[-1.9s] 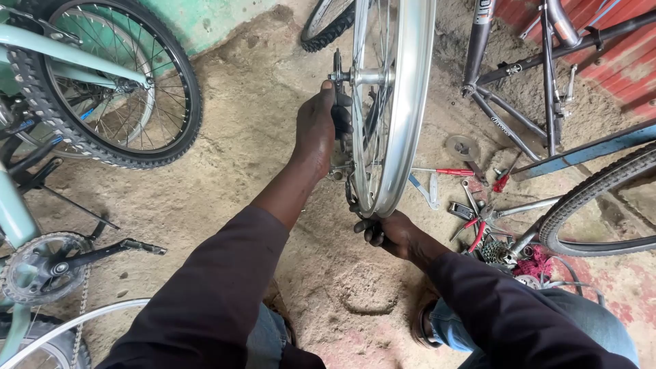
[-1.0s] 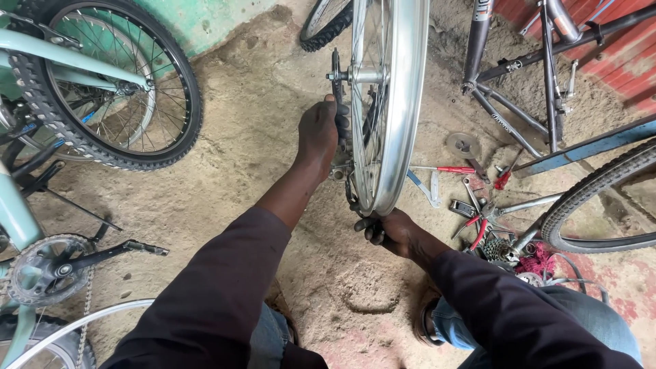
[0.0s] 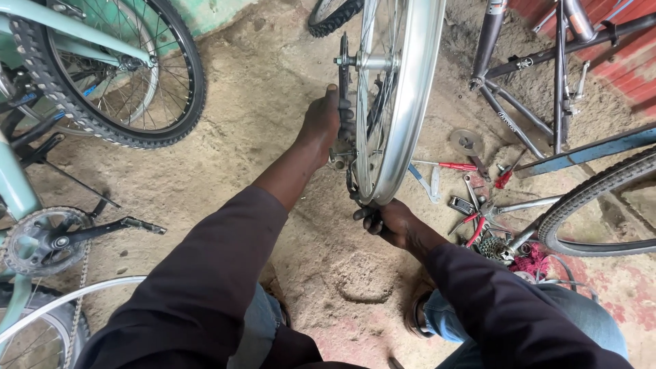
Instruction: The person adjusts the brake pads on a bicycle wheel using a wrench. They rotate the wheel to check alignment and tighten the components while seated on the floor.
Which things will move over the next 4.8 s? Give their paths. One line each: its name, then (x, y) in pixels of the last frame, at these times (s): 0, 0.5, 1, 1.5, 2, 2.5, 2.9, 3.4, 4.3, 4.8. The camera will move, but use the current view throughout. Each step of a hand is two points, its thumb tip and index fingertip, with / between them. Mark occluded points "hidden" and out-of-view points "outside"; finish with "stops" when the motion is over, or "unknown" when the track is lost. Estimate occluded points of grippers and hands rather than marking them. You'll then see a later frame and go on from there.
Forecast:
silver spoked bicycle wheel without tire: (398, 80) (392, 85) (392, 85) (386, 93) (380, 79) (380, 79) (387, 77) (379, 82) (393, 75) (386, 81)
left hand: (330, 86)/(348, 104) (317, 87)/(335, 102) (364, 120)/(366, 141) (280, 83)/(318, 95) (348, 114)/(353, 122) (295, 79)/(322, 88) (354, 113)/(353, 116) (363, 109)/(373, 110) (356, 119)/(360, 138) (350, 101)/(362, 131)

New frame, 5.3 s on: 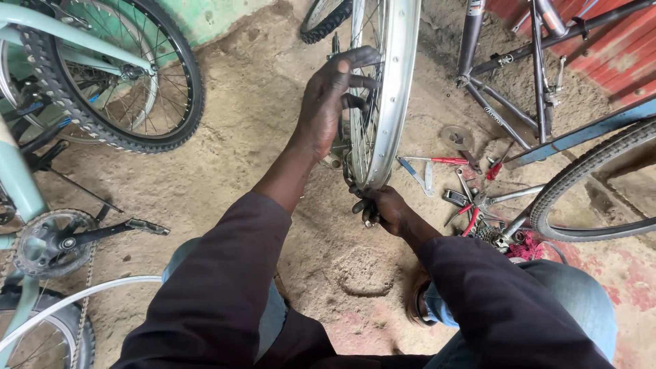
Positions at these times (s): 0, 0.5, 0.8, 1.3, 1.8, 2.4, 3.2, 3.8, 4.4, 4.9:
left hand: (344, 67)/(368, 51) (348, 87)/(365, 115) (311, 54)/(356, 60) (339, 87)/(349, 111) (309, 59)/(346, 79) (338, 76)/(348, 92) (346, 89)/(353, 104) (361, 89)/(354, 97) (367, 104)/(351, 98) (372, 111)/(355, 98)
right hand: (364, 189)/(353, 192) (358, 191)/(358, 196) (358, 190)/(357, 195) (357, 191)/(355, 197) (361, 191)/(350, 193) (357, 191)/(356, 197) (358, 194)/(353, 195) stops

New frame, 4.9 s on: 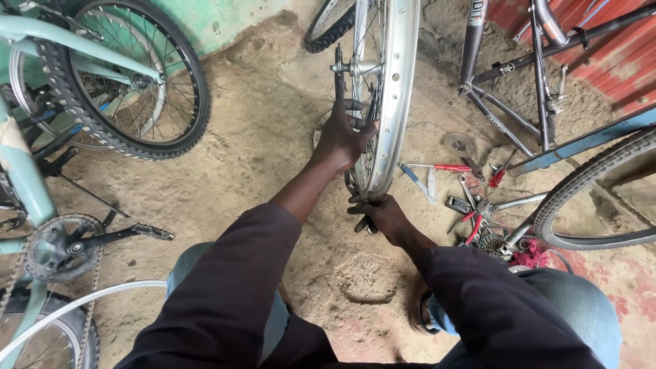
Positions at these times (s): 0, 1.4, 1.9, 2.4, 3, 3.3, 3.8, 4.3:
left hand: (373, 120)/(356, 107) (375, 123)/(357, 109) (376, 123)/(359, 109) (375, 125)/(358, 109) (371, 136)/(357, 129) (360, 104)/(366, 115) (348, 100)/(355, 101) (368, 99)/(368, 124)

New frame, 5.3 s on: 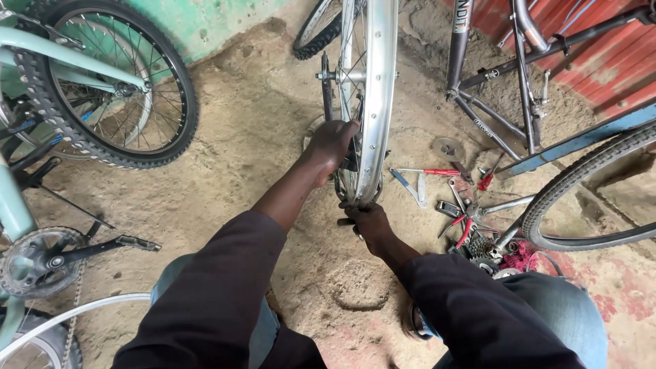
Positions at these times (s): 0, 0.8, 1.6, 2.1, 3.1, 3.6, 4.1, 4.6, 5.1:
left hand: (349, 122)/(349, 139) (354, 123)/(352, 139) (317, 99)/(350, 129) (308, 111)/(323, 127) (324, 133)/(327, 149) (323, 135)/(328, 151) (329, 134)/(333, 148) (340, 131)/(352, 151) (330, 116)/(358, 110)
right hand: (349, 210)/(344, 207) (347, 206)/(345, 204) (383, 203)/(379, 199) (371, 212)/(375, 206) (352, 209)/(371, 200) stops

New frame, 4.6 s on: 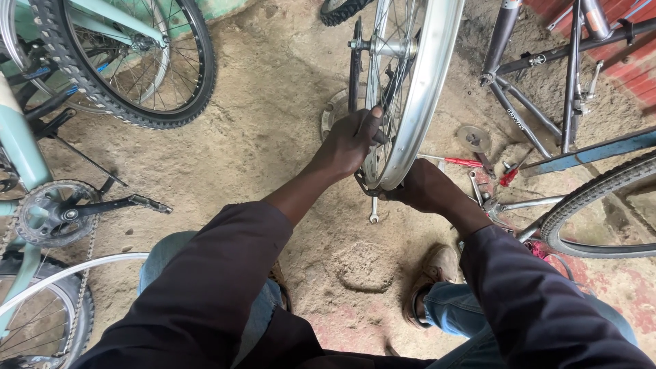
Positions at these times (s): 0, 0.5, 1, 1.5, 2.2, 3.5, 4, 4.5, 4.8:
silver spoked bicycle wheel without tire: (408, 70) (409, 69) (410, 69) (407, 70) (407, 70) (408, 70) (406, 67) (383, 70) (381, 70)
left hand: (376, 108)/(384, 131) (370, 89)/(401, 85) (366, 81)/(379, 77) (378, 109)/(377, 128) (392, 106)/(373, 114) (377, 131)/(363, 124) (383, 135)/(379, 141) (383, 129)/(387, 144) (382, 125)/(386, 142)
right hand: (377, 194)/(398, 188) (378, 195)/(396, 190) (377, 196)/(394, 193) (380, 196)/(408, 192) (381, 198)/(407, 194) (394, 181)/(402, 179) (397, 169)/(396, 164) (393, 167)/(387, 160) (393, 171)/(386, 160)

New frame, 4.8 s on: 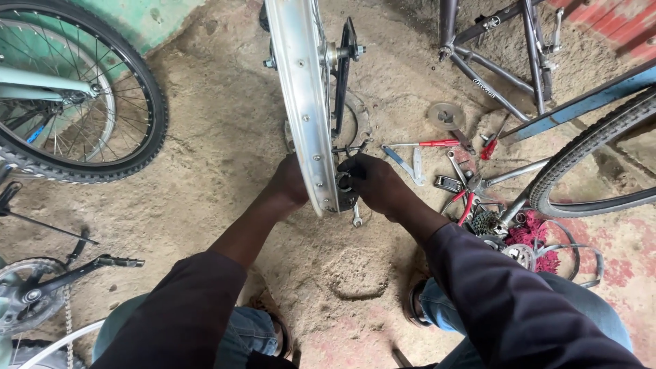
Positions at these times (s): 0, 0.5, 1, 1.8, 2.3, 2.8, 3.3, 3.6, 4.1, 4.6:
small round spoke wrench: (344, 182) (347, 178) (340, 180) (339, 174) (342, 169) (345, 164) (345, 165) (342, 167) (339, 172) (340, 178)
left hand: (320, 140)/(332, 154) (310, 137)/(325, 153) (302, 137)/(318, 156) (296, 134)/(314, 157) (291, 129)/(311, 156) (310, 144)/(318, 151) (312, 151)/(319, 156) (317, 148)/(322, 153) (317, 152)/(322, 155) (318, 155)/(322, 157)
right hand: (345, 182)/(337, 171) (353, 175)/(345, 165) (341, 178)/(335, 167) (336, 182)/(329, 172) (330, 177)/(325, 173) (343, 170)/(337, 164) (350, 170)/(342, 162) (345, 173)/(337, 165) (334, 176)/(332, 166) (336, 178)/(332, 168)

